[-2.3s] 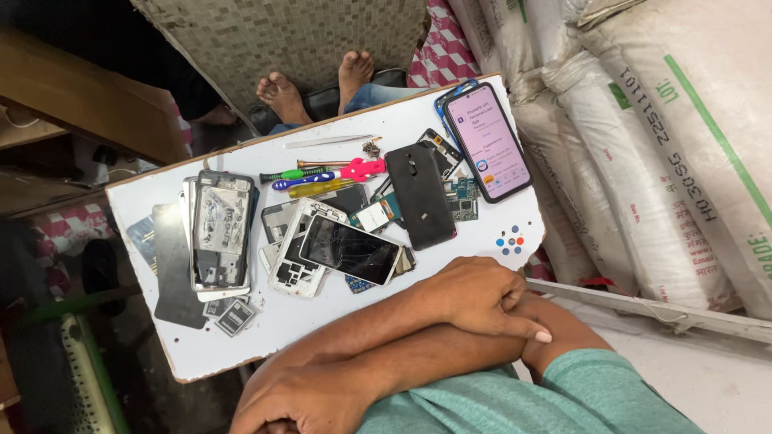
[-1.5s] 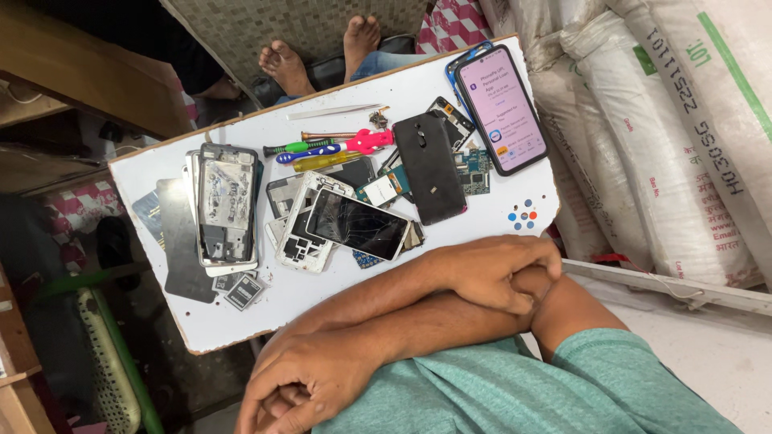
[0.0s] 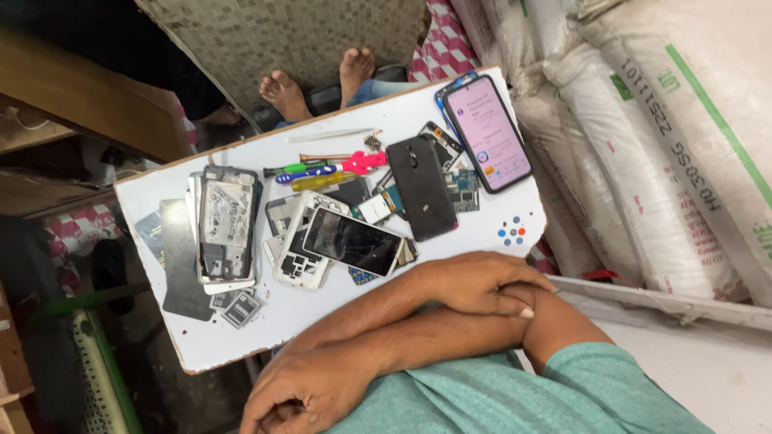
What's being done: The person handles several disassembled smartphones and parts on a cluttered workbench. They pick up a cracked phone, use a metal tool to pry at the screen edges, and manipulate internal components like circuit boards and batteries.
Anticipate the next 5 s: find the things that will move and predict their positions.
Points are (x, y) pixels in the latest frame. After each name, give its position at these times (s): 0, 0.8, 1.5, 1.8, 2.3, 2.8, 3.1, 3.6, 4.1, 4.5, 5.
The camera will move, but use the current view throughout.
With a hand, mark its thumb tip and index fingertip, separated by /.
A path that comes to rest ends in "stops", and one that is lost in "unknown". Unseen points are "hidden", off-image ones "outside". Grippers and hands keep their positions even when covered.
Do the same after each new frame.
white phone with cracked screen: (352, 242) (352, 242) (352, 242) (352, 242) (352, 242) (352, 242) (352, 242) (352, 242) (352, 242) (352, 225) (359, 218)
left hand: (524, 316)/(549, 289) (516, 318)/(526, 301) (525, 313)/(534, 295) (520, 319)/(544, 308) (526, 299)/(530, 289) (530, 296)/(521, 285) (498, 315)/(521, 296) (362, 270)/(370, 252) (333, 266)/(291, 227) (323, 254)/(291, 224) (333, 261)/(293, 223)
right hand: outside outside outside outside outside outside/(291, 432) (312, 426)/(285, 422) (384, 296)/(371, 280) (381, 266)/(373, 222) (385, 263)/(386, 220) (404, 245)/(378, 226)

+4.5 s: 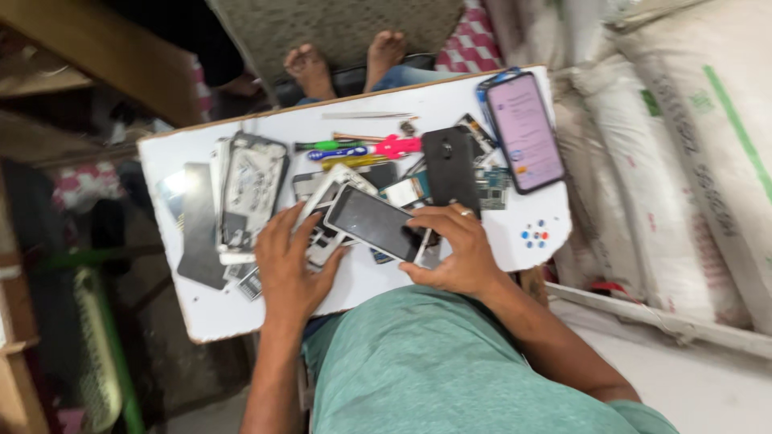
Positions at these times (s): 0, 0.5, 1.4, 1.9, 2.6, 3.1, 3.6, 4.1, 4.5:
white phone with cracked screen: (378, 224) (383, 218) (333, 261) (341, 239) (342, 250) (338, 237) (341, 236) (344, 233) (349, 231)
left hand: (343, 250)/(316, 214) (355, 259)/(322, 215) (351, 312)/(354, 220) (374, 274)/(349, 205) (360, 291)/(362, 215) (356, 269)/(349, 200) (358, 269)/(352, 202) stops
right hand: (407, 267)/(415, 224) (432, 253)/(404, 228) (394, 257)/(372, 266) (387, 284)/(392, 249) (392, 268)/(381, 260) (390, 279)/(388, 235) (389, 278)/(388, 242) (386, 285)/(385, 262) (386, 284)/(390, 272)

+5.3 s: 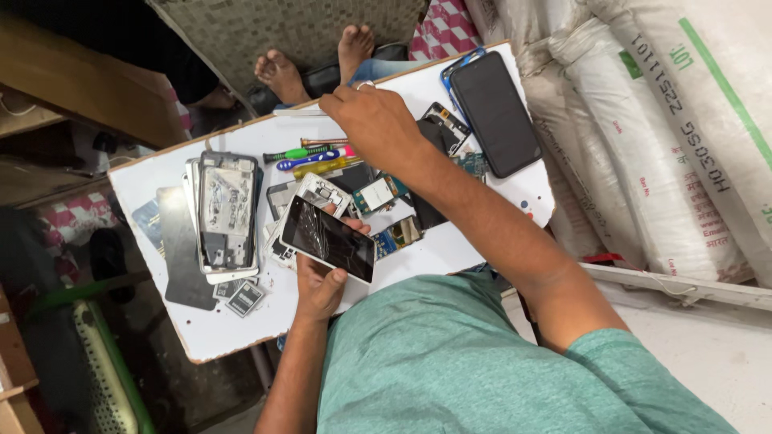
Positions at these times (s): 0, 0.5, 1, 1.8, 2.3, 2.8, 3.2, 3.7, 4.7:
white phone with cracked screen: (328, 240) (327, 231) (329, 234) (331, 233) (326, 227) (314, 227) (319, 229) (315, 237) (322, 244)
metal tweezers: (302, 113) (515, 141) (501, 108) (519, 134) (533, 153) (414, 222) (434, 186) (429, 115) (292, 194)
black phone back cover: (428, 181) (428, 181) (428, 181) (428, 181) (428, 181) (428, 181) (428, 181) (428, 181) (424, 161)
left hand: (344, 272)/(330, 207) (341, 260)/(329, 205) (345, 262)/(331, 204) (345, 264)/(332, 206) (328, 251)/(331, 199) (304, 251)/(322, 195) (324, 260)/(328, 198) (309, 268)/(332, 203) (313, 278)/(343, 210)
right hand: (344, 117)/(325, 100) (506, 144)/(511, 130) (469, 143)/(519, 80) (547, 102)/(536, 95) (529, 146)/(489, 150) (408, 226)/(405, 213) (425, 188)/(424, 167) (436, 145)/(444, 125) (422, 204)/(437, 169)

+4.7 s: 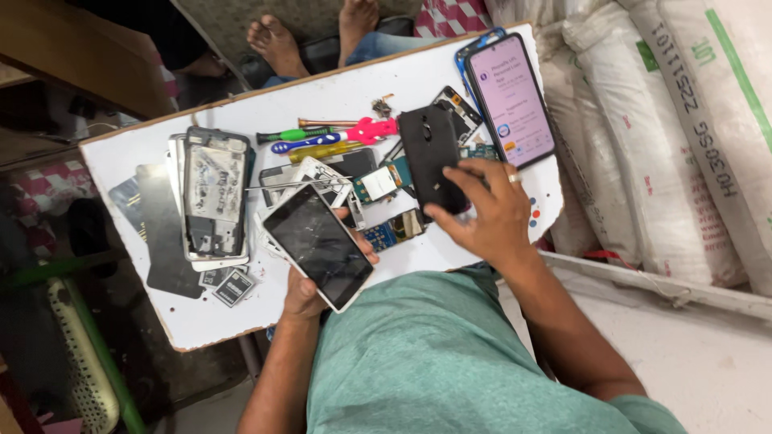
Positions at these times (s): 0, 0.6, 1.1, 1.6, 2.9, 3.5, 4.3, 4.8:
white phone with cracked screen: (318, 246) (329, 251) (329, 250) (319, 250) (250, 283) (138, 317) (214, 280) (278, 271)
black phone back cover: (434, 162) (430, 165) (455, 151) (566, 109) (435, 162) stops
black smartphone with pink display: (510, 101) (510, 101) (510, 101) (510, 101) (518, 125) (499, 138) (510, 106) (519, 109)
left hand: (309, 285)/(342, 208) (322, 286)/(352, 210) (322, 287)/(351, 212) (320, 293)/(340, 212) (233, 333)/(284, 244) (181, 331)/(164, 268) (251, 298)/(239, 242) (311, 288)/(297, 232)
right hand: (428, 208)/(448, 173) (413, 212)/(436, 171) (446, 201)/(464, 147) (554, 166)/(578, 115) (493, 175)/(536, 126) (473, 140)/(475, 131) (491, 168)/(551, 106) (512, 152)/(555, 110)

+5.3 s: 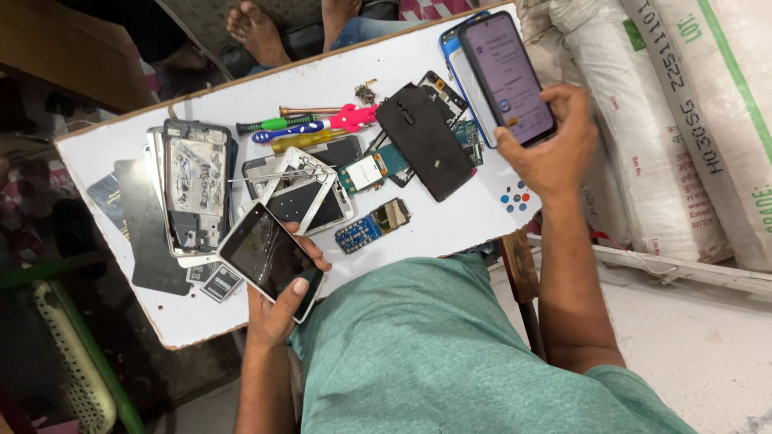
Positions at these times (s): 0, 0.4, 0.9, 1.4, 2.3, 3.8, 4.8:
white phone with cracked screen: (270, 260) (273, 259) (277, 257) (271, 253) (285, 252) (284, 254) (310, 238)
black phone back cover: (425, 142) (425, 142) (425, 142) (425, 142) (425, 142) (382, 159) (368, 204)
black smartphone with pink display: (508, 80) (498, 75) (504, 83) (491, 86) stops
teal circuit board with chips: (469, 141) (469, 141) (469, 141) (469, 141) (469, 141) (411, 185) (414, 201)
left hand: (304, 280)/(293, 225) (306, 276)/(296, 225) (307, 275)/(299, 226) (304, 273)/(294, 222) (315, 275)/(305, 221) (313, 277)/(307, 223) (345, 268)/(327, 211)
right hand: (504, 126)/(547, 95) (490, 131)/(529, 77) (507, 129)/(541, 95) (486, 144)/(522, 81) (403, 227)/(410, 177) (423, 179)/(432, 155) (442, 199)/(445, 188)

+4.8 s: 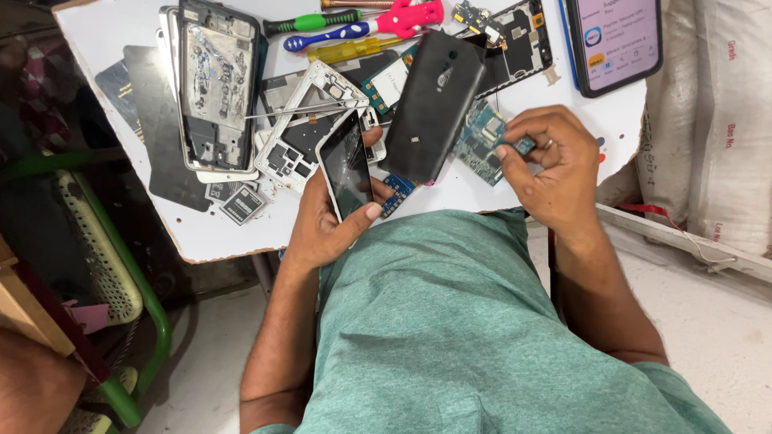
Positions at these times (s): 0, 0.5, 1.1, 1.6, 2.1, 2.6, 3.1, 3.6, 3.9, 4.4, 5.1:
white phone with cracked screen: (346, 169) (333, 176) (270, 193) (268, 193) (350, 182) (372, 193) (366, 189) (359, 189) (325, 188) (260, 189) (257, 186)
teal circuit board with chips: (490, 142) (490, 153) (456, 167) stops
green circuit board with white label: (388, 84) (388, 84) (388, 84) (388, 84) (388, 84) (388, 84) (388, 84) (388, 84) (388, 84) (410, 94) (464, 82)
left hand: (381, 209)/(369, 141) (363, 209)/(358, 141) (302, 216)/(295, 146) (300, 217)/(293, 148) (355, 192)/(379, 148) (389, 201)/(406, 184) (381, 198)/(396, 174) (375, 199)/(389, 172) (337, 195)/(349, 150) (276, 193)/(279, 144) (276, 185)/(272, 144)
right hand: (502, 148)/(510, 135) (487, 158)/(504, 134) (401, 170)/(403, 159) (461, 91)/(465, 86) (444, 75)/(442, 62) outside outside outside (454, 8)/outside (420, 98)/(433, 70) (442, 104)/(464, 55)

